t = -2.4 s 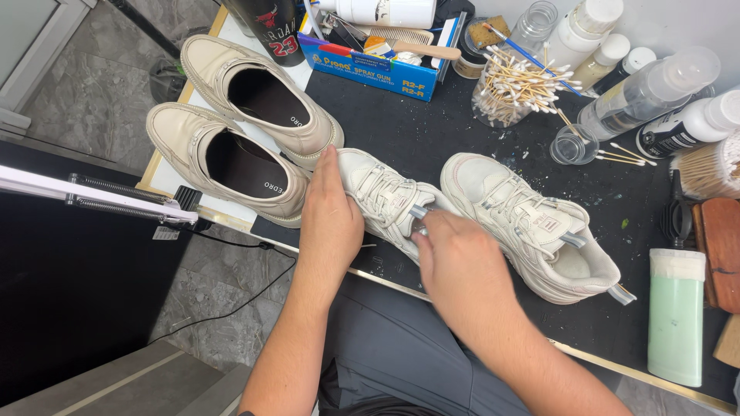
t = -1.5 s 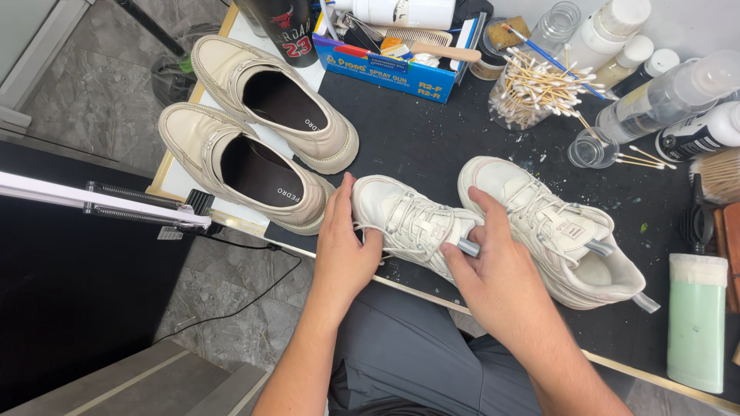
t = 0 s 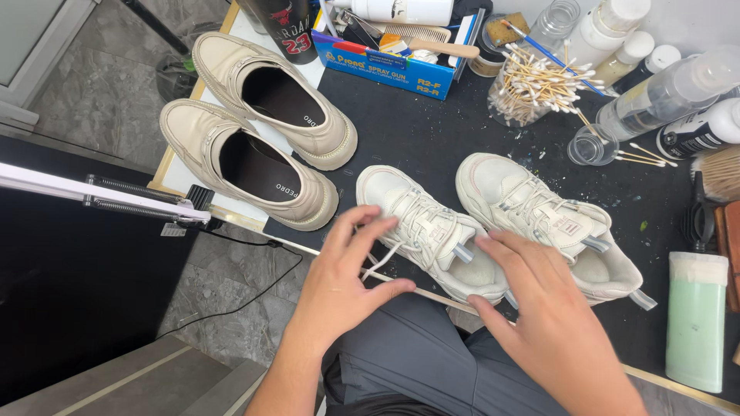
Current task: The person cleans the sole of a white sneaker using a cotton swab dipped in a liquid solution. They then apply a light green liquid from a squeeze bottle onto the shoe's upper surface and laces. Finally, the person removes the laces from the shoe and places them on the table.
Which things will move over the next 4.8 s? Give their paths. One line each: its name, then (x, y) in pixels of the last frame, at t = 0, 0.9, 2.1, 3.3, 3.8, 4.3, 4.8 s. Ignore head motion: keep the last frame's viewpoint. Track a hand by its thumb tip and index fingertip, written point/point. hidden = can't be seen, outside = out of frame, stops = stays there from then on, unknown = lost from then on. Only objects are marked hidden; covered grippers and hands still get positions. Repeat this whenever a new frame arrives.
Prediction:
white sneaker (left foot): (430, 236) (430, 236) (425, 217) (440, 225) (449, 223) stops
left hand: (404, 283)/(389, 222) (488, 310)/(478, 292) (436, 272)/(435, 242) (457, 265)/(448, 261) (553, 297)/(560, 244) (529, 286)/(560, 246) (540, 270)/(554, 243)
right hand: (476, 307)/(488, 238) (469, 297)/(471, 279) (453, 261)/(450, 253) (596, 271)/(624, 229) (593, 245)/(601, 214) (590, 250)/(588, 230) (582, 254)/(579, 233)

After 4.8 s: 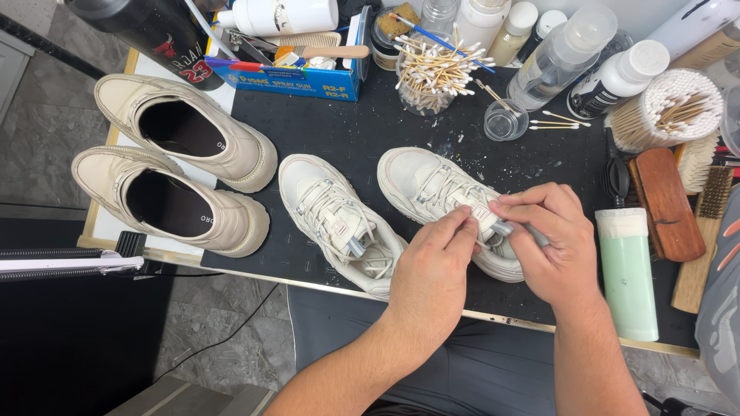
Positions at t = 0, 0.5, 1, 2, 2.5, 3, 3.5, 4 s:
white sneaker (left foot): (341, 224) (341, 224) (341, 224) (341, 224) (346, 227) (346, 242) stops
white sneaker (right foot): (460, 208) (463, 209) (462, 208) (461, 211) (462, 206) (501, 208) (484, 230) (478, 236)
left hand: (464, 250)/(471, 220) (460, 240)/(471, 221) (489, 226)/(491, 214) (353, 225)/(346, 203) (296, 183)/(281, 155) (328, 210)/(316, 179) (398, 238)/(390, 188) (397, 232)/(385, 196)
right hand: (504, 226)/(494, 206) (509, 215)/(509, 199) (508, 218)/(497, 201) (491, 243)/(496, 230) (497, 273)/(515, 250) (535, 264)/(553, 257) (502, 272)/(528, 274) (497, 275)/(523, 283)

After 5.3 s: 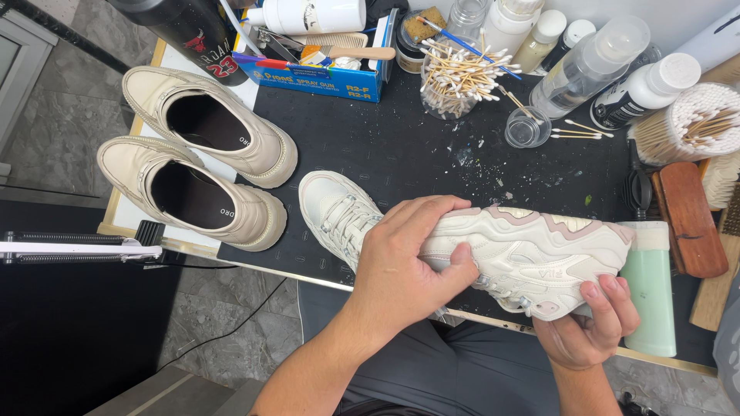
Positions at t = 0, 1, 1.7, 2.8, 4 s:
white sneaker (left foot): (358, 231) (358, 231) (358, 231) (377, 262) (427, 233)
white sneaker (right foot): (520, 259) (513, 245) (434, 185) (420, 193) (508, 247)
left hand: (469, 251)/(464, 207) (426, 233)/(416, 200) (385, 235)/(378, 213) (406, 332)/(388, 296) (414, 262)/(385, 196)
right hand: (533, 290)/(542, 306) (528, 283)/(543, 293) (461, 238)/(484, 223) (436, 257)/(452, 238) (525, 295)/(555, 238)

